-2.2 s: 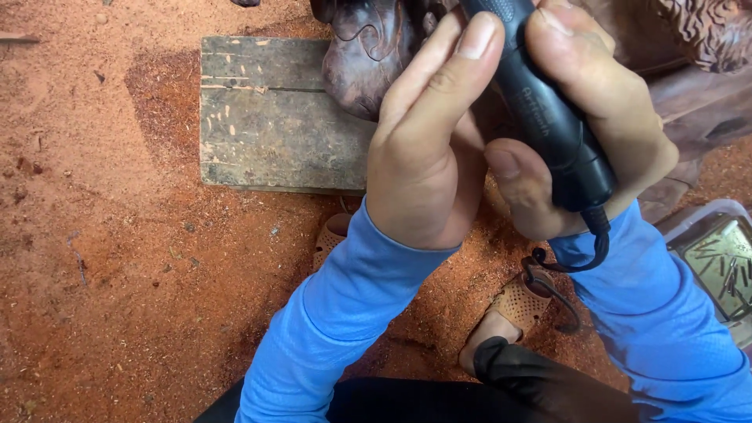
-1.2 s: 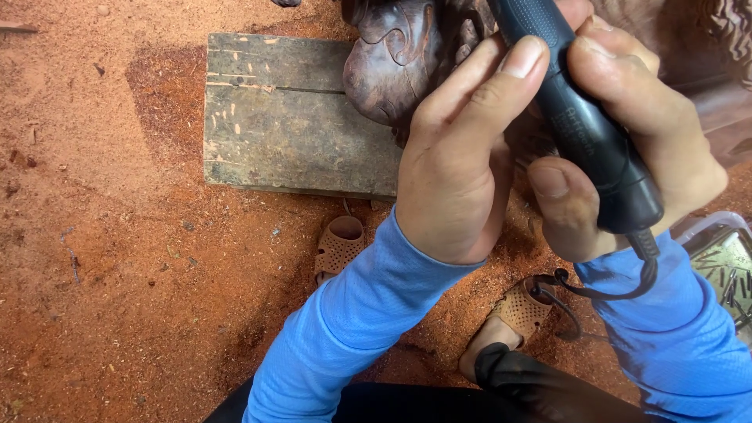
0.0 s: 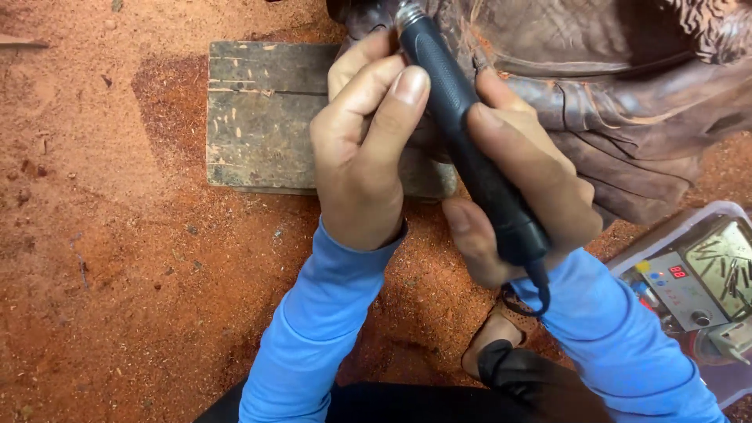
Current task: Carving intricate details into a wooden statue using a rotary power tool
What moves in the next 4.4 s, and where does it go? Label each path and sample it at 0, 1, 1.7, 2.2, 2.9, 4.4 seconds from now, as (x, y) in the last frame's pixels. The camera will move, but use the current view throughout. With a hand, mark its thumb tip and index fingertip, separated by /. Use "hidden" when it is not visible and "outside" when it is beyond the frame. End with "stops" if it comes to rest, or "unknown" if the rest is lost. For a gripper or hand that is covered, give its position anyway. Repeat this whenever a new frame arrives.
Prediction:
black rotary carving tool: (472, 141) (377, 157) (403, 68) (404, 69) stops
left hand: (416, 81)/(430, 64) (380, 95)/(401, 94) (404, 5)/outside (398, 4)/outside (400, 8)/outside (400, 13)/outside
right hand: (462, 205)/(497, 123) (395, 240)/(352, 188) (384, 121)/(408, 43) (390, 120)/(409, 42) (386, 122)/(410, 47) (383, 129)/(410, 52)

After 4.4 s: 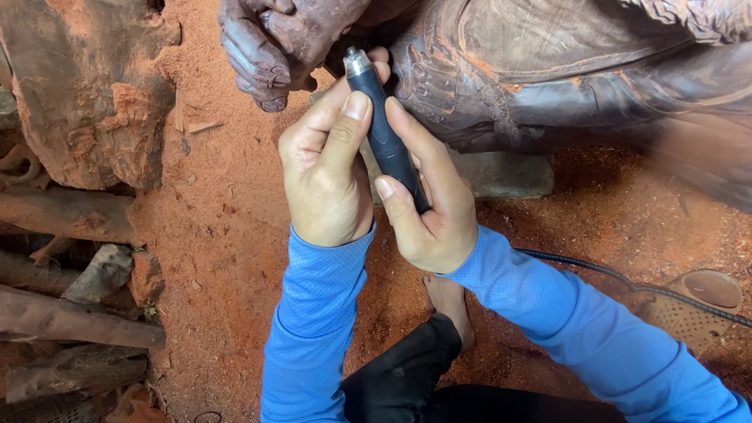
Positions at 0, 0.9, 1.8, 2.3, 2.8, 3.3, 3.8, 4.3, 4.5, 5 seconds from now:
black rotary carving tool: (387, 136) (393, 145) (387, 138) (390, 206) (445, 275) (504, 304) (531, 318) (595, 277) (599, 234) (569, 199)
left hand: (364, 100)/(377, 66) (373, 110)/(379, 73) (366, 103)/(369, 71) (368, 180)/(380, 153) (418, 250)/(445, 224) (478, 268)/(500, 254) (491, 260)/(520, 247) (526, 194)/(568, 184) (518, 155)/(562, 140) (489, 120)/(538, 105)
right hand: (385, 181)/(397, 111) (392, 187)/(406, 121) (386, 180)/(400, 114) (397, 235)/(399, 175) (446, 303)/(428, 249) (498, 343)/(487, 264) (516, 354)/(494, 260) (559, 322)/(561, 251) (571, 283)/(579, 204) (546, 228)/(525, 166)

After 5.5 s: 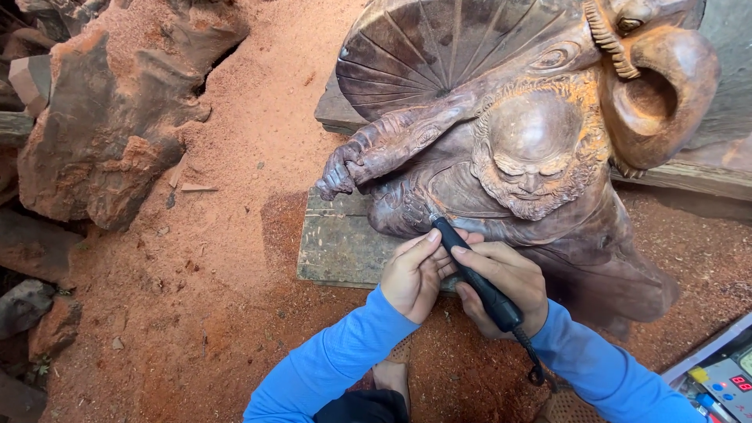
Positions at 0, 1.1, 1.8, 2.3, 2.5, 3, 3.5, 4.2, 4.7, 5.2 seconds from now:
left hand: (444, 227)/(463, 228) (447, 228)/(467, 229) (445, 228)/(465, 229) (441, 245)/(466, 243) stops
right hand: (463, 281)/(454, 249) (465, 283)/(455, 254) (463, 284)/(453, 254) (467, 295)/(463, 269) (465, 294)/(460, 267) stops

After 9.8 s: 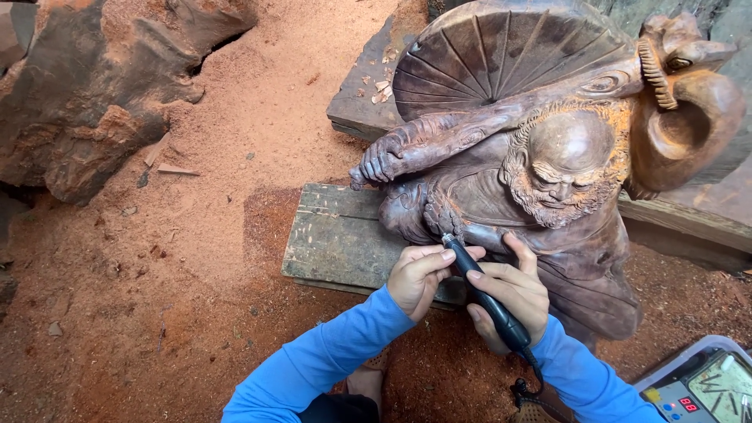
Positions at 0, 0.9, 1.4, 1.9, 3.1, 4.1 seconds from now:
black rotary carving tool: (485, 293) (512, 306) (478, 279) (476, 278) (471, 277) (476, 270)
left hand: (454, 254)/(475, 253) (474, 265)/(494, 265) (458, 230)/(463, 243) (460, 229)/(467, 239) (460, 226)/(463, 238) (456, 221)/(478, 231)
right hand: (474, 304)/(471, 277) (489, 306)/(494, 281) (453, 276)/(458, 247) (445, 273)/(453, 246) (447, 272)/(454, 246) (447, 259)/(455, 233)

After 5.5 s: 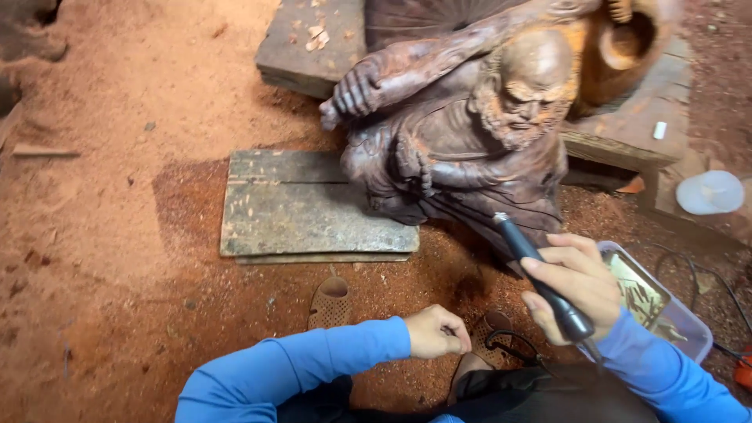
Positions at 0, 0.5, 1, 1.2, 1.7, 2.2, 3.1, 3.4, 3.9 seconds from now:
black rotary carving tool: (543, 277) (551, 303) (630, 305) (739, 275) (741, 248) (700, 238) (659, 170) stops
left hand: (465, 347)/(469, 351) (447, 346)/(448, 342) (353, 304)/(350, 306) (295, 353)/(293, 356) (258, 334)/(264, 331) (632, 185)/(661, 170) (611, 125)/(620, 120) (600, 124)/(613, 117) (605, 122)/(619, 115)
right hand: (529, 294)/(527, 265) (530, 319)/(528, 288) (600, 327)/(613, 295) (701, 292)/(733, 263) (721, 259)/(743, 227) (698, 243)/(705, 187) (641, 143)/(637, 115) (631, 141)/(633, 111) (628, 142)/(630, 112)

